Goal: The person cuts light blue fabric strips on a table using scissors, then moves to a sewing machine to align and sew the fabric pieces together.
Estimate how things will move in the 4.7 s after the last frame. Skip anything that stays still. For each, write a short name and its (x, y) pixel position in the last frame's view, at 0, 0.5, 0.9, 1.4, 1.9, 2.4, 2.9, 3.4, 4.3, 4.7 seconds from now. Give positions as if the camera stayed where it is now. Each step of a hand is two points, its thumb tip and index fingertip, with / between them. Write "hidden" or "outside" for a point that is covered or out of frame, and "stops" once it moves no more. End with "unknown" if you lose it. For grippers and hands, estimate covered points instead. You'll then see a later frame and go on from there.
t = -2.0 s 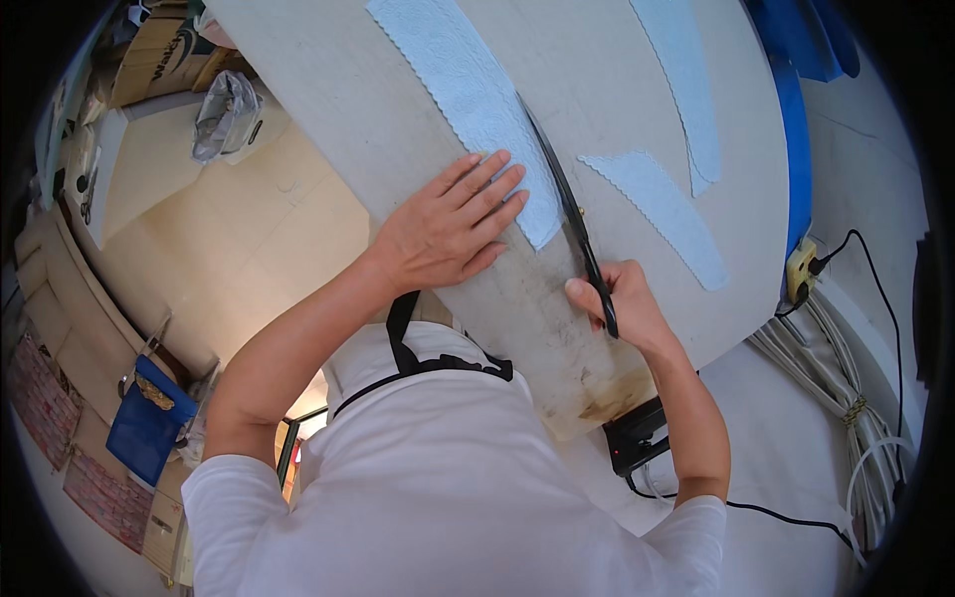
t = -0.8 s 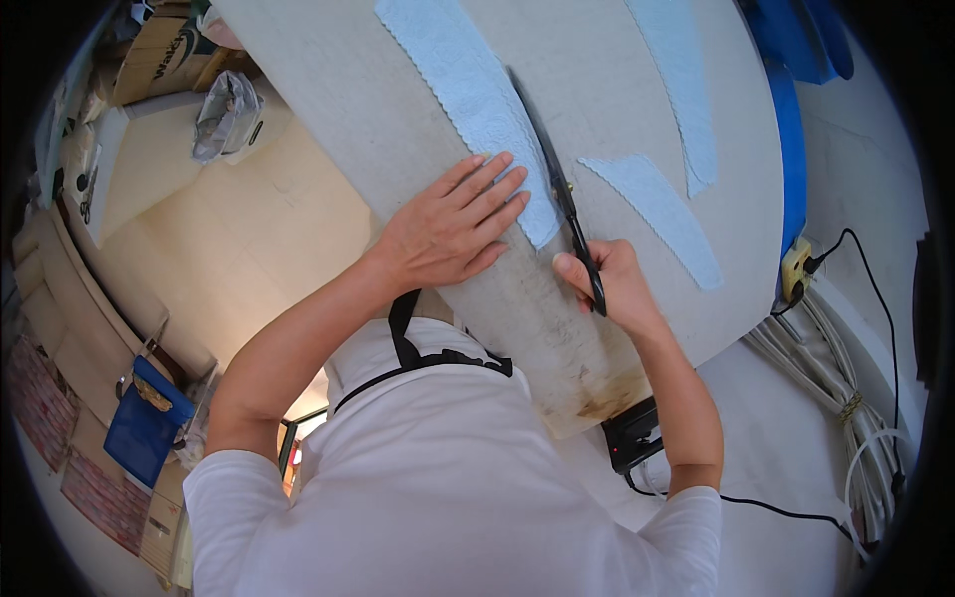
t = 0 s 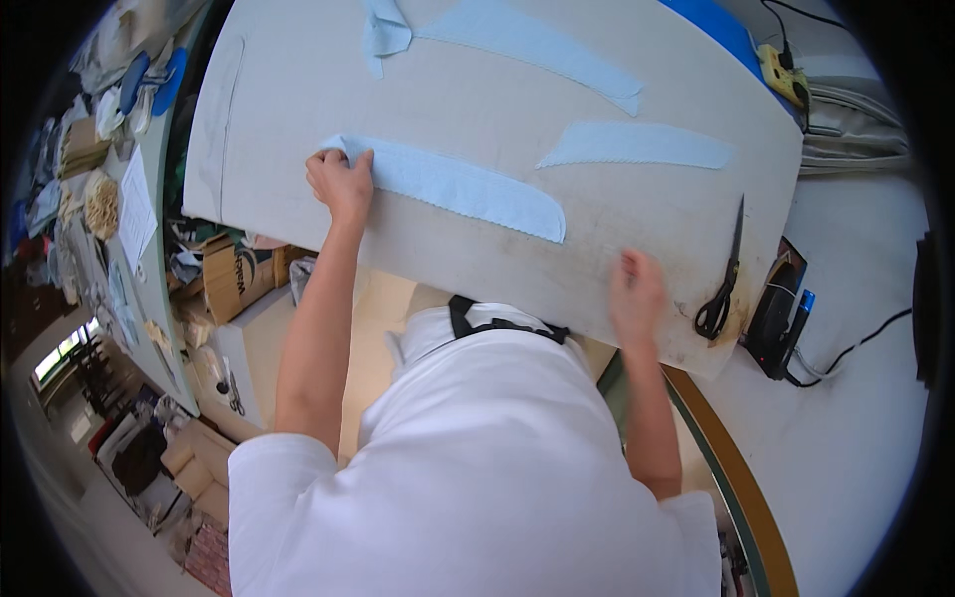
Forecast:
light blue layered collar piece: (445, 184) (382, 126) (351, 105) (338, 89) stops
long light blue fabric strip: (385, 30) (385, 30) (385, 30) (417, 34) (603, 213) (558, 214) (539, 214) (574, 218) (563, 219) (534, 230)
left hand: (368, 154)/(343, 157) (294, 103)/(287, 118) (287, 79)/(275, 76) (428, 89)/(430, 84) (388, 244)/(402, 247) (335, 223)/(350, 210) (509, 222)/(501, 214) (575, 245)/(575, 254) (423, 218)/(423, 216) (408, 197)/(399, 199)
right hand: (615, 265)/(625, 256) (464, 158)/(481, 160) (505, 109)/(517, 108) (485, 91)/(462, 114) (663, 201)/(644, 185) (609, 244)/(606, 244) (566, 213)/(575, 213) (617, 230)/(612, 225) (636, 239)/(651, 226) (623, 274)/(636, 259)

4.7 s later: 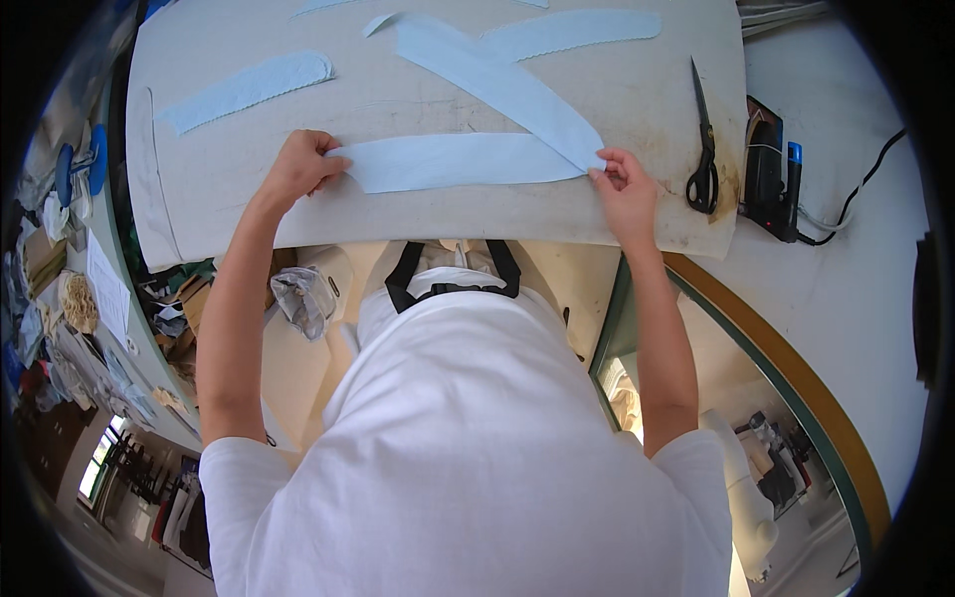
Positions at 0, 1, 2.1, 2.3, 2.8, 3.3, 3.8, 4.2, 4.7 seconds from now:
long light blue fabric strip: (485, 154) (471, 154) (464, 159) (462, 157) (456, 156) (452, 153) (468, 153) stops
left hand: (345, 162)/(337, 167) (364, 147)/(360, 145) (488, 203)/(507, 169) (540, 218)/(553, 172) (548, 213)/(552, 166) (538, 196)/(559, 173) (381, 182)/(375, 155) (348, 146)/(339, 135) (345, 144)/(334, 146)
right hand: (593, 171)/(602, 152) (583, 168)/(598, 150) (602, 179)/(607, 179) (584, 171)/(585, 176) (579, 165)/(583, 171) (583, 165)/(595, 173) (593, 165)/(606, 168) (598, 164)/(612, 164) (487, 199)/(484, 184)

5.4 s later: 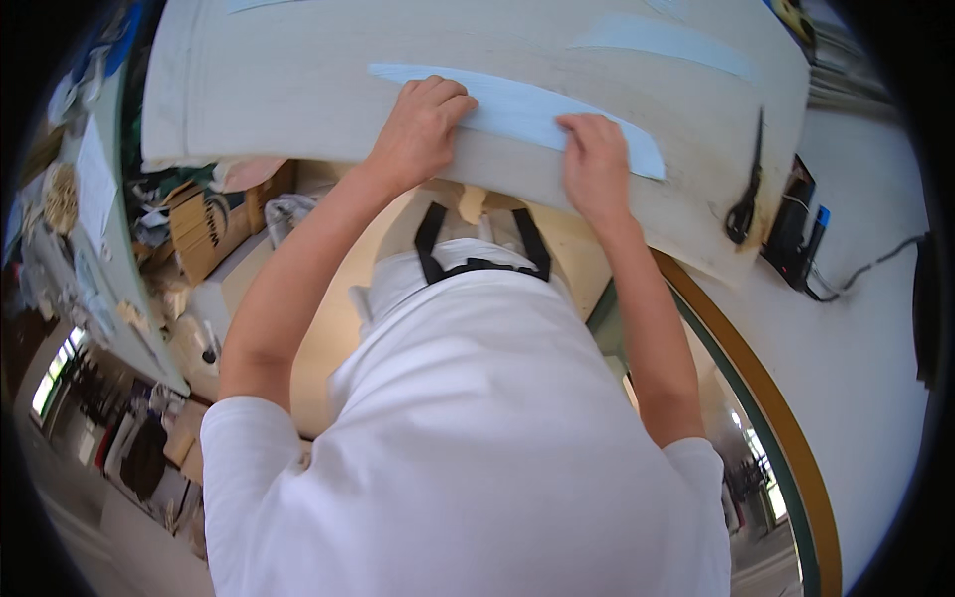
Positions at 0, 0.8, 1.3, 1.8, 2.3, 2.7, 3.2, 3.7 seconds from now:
left hand: (444, 111)/(466, 98) (454, 130)/(470, 113) (460, 147)/(478, 129) (473, 143)/(487, 126) (488, 148)/(501, 131) (415, 115)/(415, 106) (432, 85)/(434, 80) (435, 121)/(445, 108)
right hand: (572, 136)/(562, 122) (545, 140)/(529, 124) (640, 158)/(657, 164) (651, 152)/(663, 157) (648, 154)/(660, 157) (656, 162)/(665, 161) (508, 124)/(507, 119) (517, 132)/(512, 124)

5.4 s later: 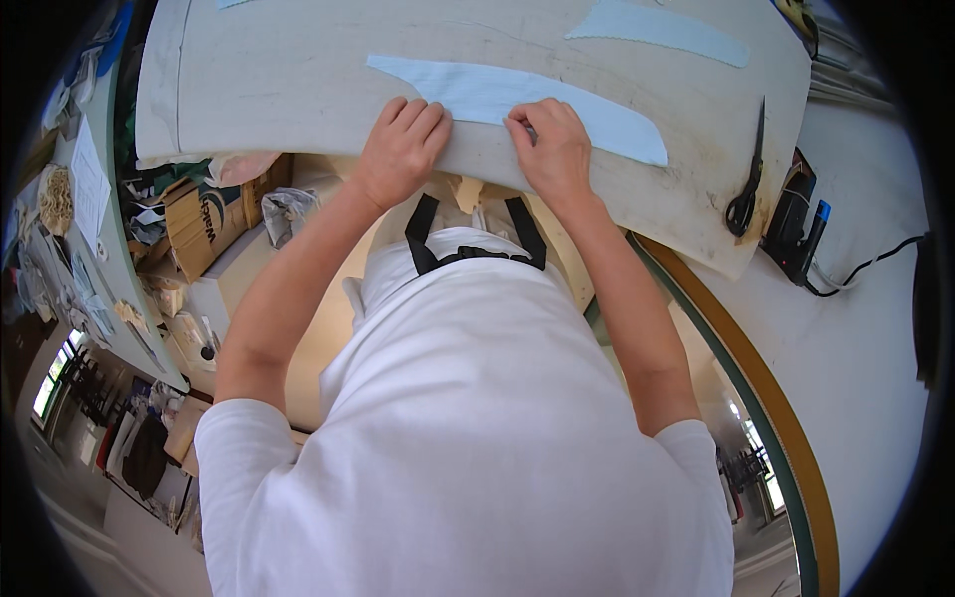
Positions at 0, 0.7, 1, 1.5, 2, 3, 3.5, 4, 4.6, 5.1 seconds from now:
left hand: (434, 143)/(448, 117) (480, 144)/(492, 124) (484, 153)/(496, 127) (367, 59)/(355, 47) (372, 67)/(362, 60) (373, 62)/(365, 61) (371, 67)/(361, 66) (474, 154)/(493, 115) (555, 178)/(578, 135) (576, 185)/(596, 138)
right hand: (514, 122)/(519, 121) (519, 123)/(520, 120) (520, 126)/(520, 120) (496, 126)/(487, 111) (496, 127)/(488, 110) (497, 126)/(487, 110) (497, 127)/(489, 109) (663, 165)/(668, 156) (654, 156)/(655, 162) (644, 152)/(646, 157)

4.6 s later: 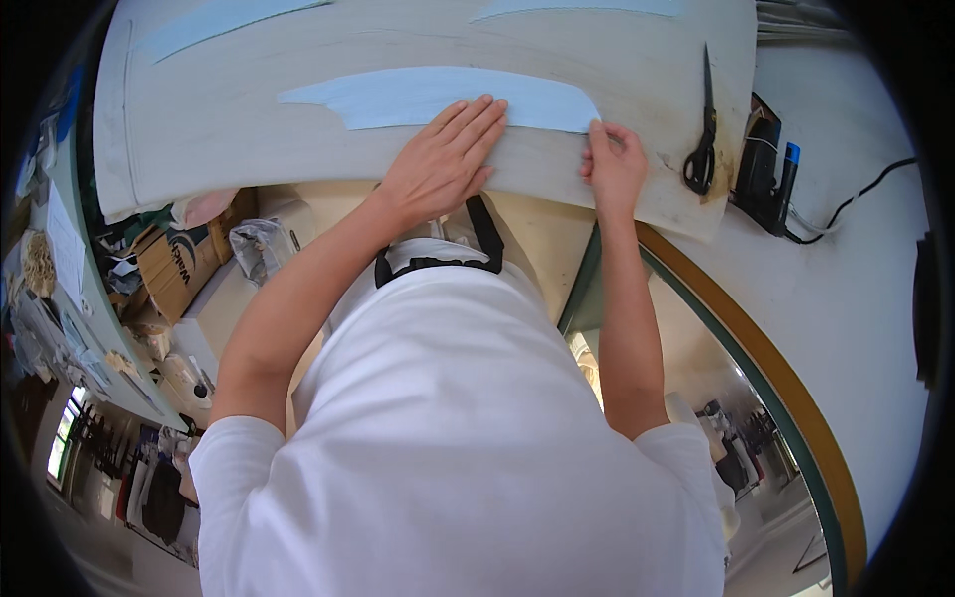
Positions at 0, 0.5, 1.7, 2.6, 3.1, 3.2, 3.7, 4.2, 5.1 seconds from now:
left hand: (489, 168)/(504, 119) (513, 171)/(525, 119) unknown
right hand: (595, 126)/(599, 133) (584, 125)/(588, 130) (583, 132)/(582, 135) (590, 134)/(600, 139) (542, 134)/(542, 128) (552, 127)/(552, 121) (592, 125)/(601, 131) (587, 126)/(595, 132) (585, 132)/(592, 132)

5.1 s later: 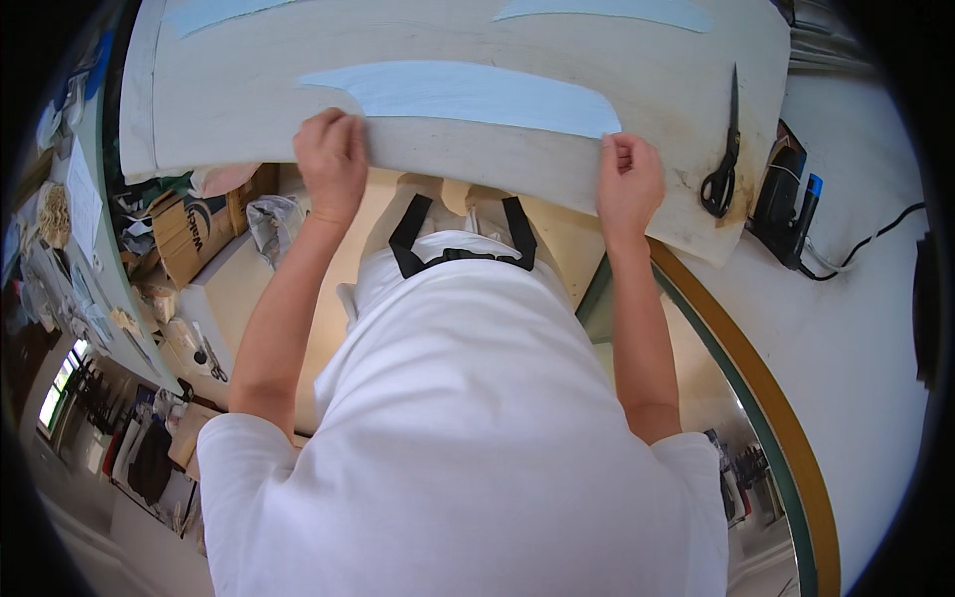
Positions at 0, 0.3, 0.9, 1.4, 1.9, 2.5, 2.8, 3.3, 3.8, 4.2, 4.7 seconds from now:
short light blue zigzag-edged fabric piece: (609, 9) (609, 9) (609, 9) (609, 9) (609, 9) outside (556, 61) (477, 116) (476, 102) stops
left hand: (364, 126)/(360, 117) (376, 115)/(368, 110) (379, 109)/(371, 100) (364, 108)/(351, 86) (507, 57)/(513, 41) outside (419, 33)/(416, 39) (357, 94)/(359, 110) (360, 77)/(357, 93) (361, 89)/(350, 106) (360, 88)/(350, 103)
right hand: (605, 142)/(612, 143) (480, 134)/(475, 123) (463, 130)/(447, 119) (463, 141)/(448, 125) (627, 58)/(628, 43) (691, 30)/(690, 21) (674, 83)/(666, 83) (598, 134)/(596, 140) (589, 112)/(591, 117) (581, 107)/(583, 111) (581, 105)/(584, 105)

